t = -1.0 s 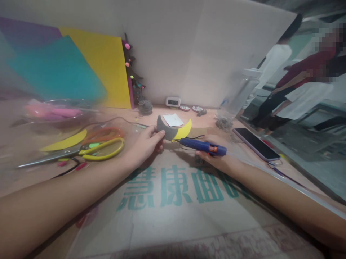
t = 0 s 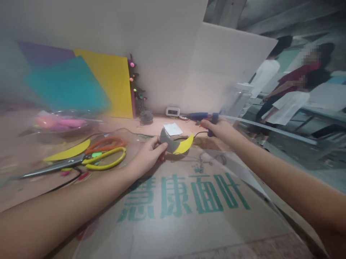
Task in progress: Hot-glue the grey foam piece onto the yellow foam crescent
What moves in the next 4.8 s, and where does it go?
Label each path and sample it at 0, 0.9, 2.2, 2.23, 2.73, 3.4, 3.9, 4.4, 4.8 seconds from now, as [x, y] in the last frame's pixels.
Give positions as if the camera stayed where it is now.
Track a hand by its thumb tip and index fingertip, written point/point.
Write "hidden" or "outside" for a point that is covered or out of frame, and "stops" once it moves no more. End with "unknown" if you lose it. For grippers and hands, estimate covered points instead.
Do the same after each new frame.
blue hot glue gun: [205, 119] [185, 126] stops
grey yarn strand: [204, 155] [204, 155] [189, 149] [189, 149] hidden hidden hidden hidden hidden
left hand: [170, 144]/[165, 147] [167, 142]/[164, 144] [169, 148]/[168, 146] [168, 147]/[168, 145] [175, 154]/[174, 154] [175, 152]/[174, 152] [174, 152]/[173, 151] [175, 156]/[173, 158] [176, 155]/[174, 159]
right hand: [201, 121]/[202, 126] [194, 143]/[190, 142] [186, 150]/[189, 149] [186, 150]/[190, 150] [186, 145]/[185, 152] [179, 162]/[176, 165] [178, 166]/[175, 165] [184, 154]/[184, 155] [181, 159]/[182, 160]

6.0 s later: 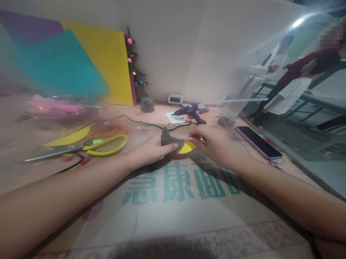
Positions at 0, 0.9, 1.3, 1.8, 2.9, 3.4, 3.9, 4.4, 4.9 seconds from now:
yellow foam crescent wrapped in grey yarn: [181, 145] [186, 139] [185, 142] [185, 143] [184, 143] [185, 144] [184, 144] [183, 144] [181, 146]
left hand: [179, 146]/[177, 149] [180, 151]/[181, 117] [179, 149]/[182, 136] [177, 149]/[181, 138] [178, 150]/[182, 137] [179, 151]/[180, 140] [177, 151]/[179, 141] [177, 137]/[174, 124] [177, 138]/[175, 130]
right hand: [190, 137]/[191, 139] [194, 132]/[195, 135] [193, 134]/[194, 137] [192, 134]/[194, 138] [192, 135]/[193, 138] [191, 135]/[193, 138] [191, 135]/[192, 138] [191, 136]/[192, 138] [189, 137]/[190, 141]

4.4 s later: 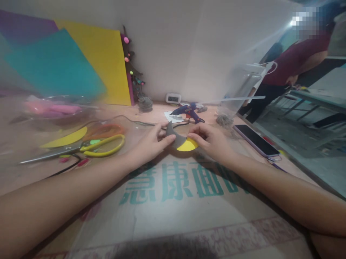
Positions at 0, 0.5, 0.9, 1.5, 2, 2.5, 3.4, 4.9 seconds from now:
yellow foam crescent wrapped in grey yarn: [181, 143] [179, 145] [181, 148] [180, 144] [178, 134] [185, 141] [187, 141] [178, 130]
grey yarn strand: hidden [186, 140] [188, 141] [201, 130] [197, 136] hidden hidden [186, 145]
left hand: [175, 137]/[171, 124] [175, 137]/[172, 129] [176, 140]/[175, 130] [175, 135]/[173, 129] [173, 129]/[166, 125] [177, 138]/[175, 138] [177, 139]/[176, 137] [168, 127]/[167, 131]
right hand: [188, 135]/[190, 137] [187, 137]/[188, 140] [189, 135]/[190, 138] [208, 120]/[209, 125] [206, 116]/[201, 129] [184, 143]/[187, 149] [186, 138]/[189, 146] [186, 144]/[189, 139]

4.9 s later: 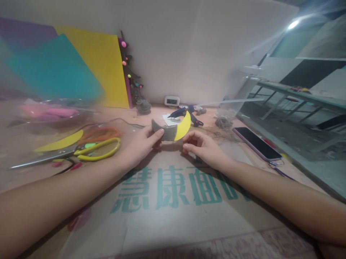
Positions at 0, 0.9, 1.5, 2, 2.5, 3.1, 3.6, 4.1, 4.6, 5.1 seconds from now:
yellow foam crescent wrapped in grey yarn: [175, 133] [176, 134] [176, 135] [176, 135] [177, 135] [182, 143] [183, 144] [182, 143] [178, 135] [178, 136]
left hand: [165, 130]/[164, 134] [166, 132]/[164, 135] [166, 133]/[166, 133] [166, 132]/[166, 133] [166, 132]/[166, 134] [173, 139]/[172, 139] [173, 141]/[173, 140] [172, 139]/[172, 139] [167, 133]/[165, 135] [168, 134]/[166, 135]
right hand: [183, 147]/[186, 142] [190, 148]/[190, 140] [186, 144]/[189, 138] [187, 145]/[189, 138] [186, 141]/[188, 139] [182, 143]/[184, 147] [183, 141]/[184, 149] [182, 142]/[185, 150] [182, 149]/[182, 143] [181, 145]/[184, 149]

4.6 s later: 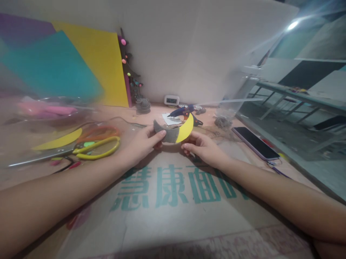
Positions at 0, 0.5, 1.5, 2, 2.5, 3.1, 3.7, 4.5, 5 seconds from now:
yellow foam crescent wrapped in grey yarn: [177, 135] [178, 135] [178, 135] [179, 136] [179, 136] [174, 145] [174, 145] [176, 155] [176, 158]
grey yarn strand: hidden hidden hidden hidden [194, 141] [181, 142] [181, 146] [184, 147] [183, 149]
left hand: [167, 132]/[165, 134] [168, 133]/[166, 134] [168, 133]/[167, 134] [170, 134]/[169, 133] [169, 134]/[167, 135] [169, 134]/[168, 137] [170, 134]/[165, 142] [177, 149]/[169, 156] [178, 151]/[168, 159]
right hand: [182, 148]/[181, 143] [181, 145]/[184, 148] [184, 149]/[183, 138] [187, 148]/[182, 137] [195, 130]/[190, 138] [187, 152]/[185, 150] [182, 147]/[181, 151] [183, 144]/[183, 150] [181, 148]/[185, 157]

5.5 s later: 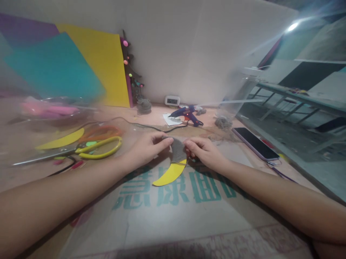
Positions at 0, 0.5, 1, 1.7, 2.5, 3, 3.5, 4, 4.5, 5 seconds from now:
yellow foam crescent wrapped in grey yarn: [178, 160] [178, 161] [178, 163] [179, 161] [166, 144] [158, 135] [166, 140] [170, 140] [170, 143] [162, 137]
grey yarn strand: [185, 147] [183, 148] [183, 148] [184, 148] [202, 130] [214, 128] [199, 140] [176, 161] [182, 150] [179, 145]
left hand: [174, 140]/[170, 148] [177, 146]/[170, 152] [175, 146]/[177, 141] [176, 148]/[172, 154] unknown
right hand: [184, 143]/[186, 155] [183, 150]/[184, 155] [182, 150]/[184, 155] [183, 147]/[183, 151] [220, 135]/[218, 138] [247, 122]/[249, 132] unknown

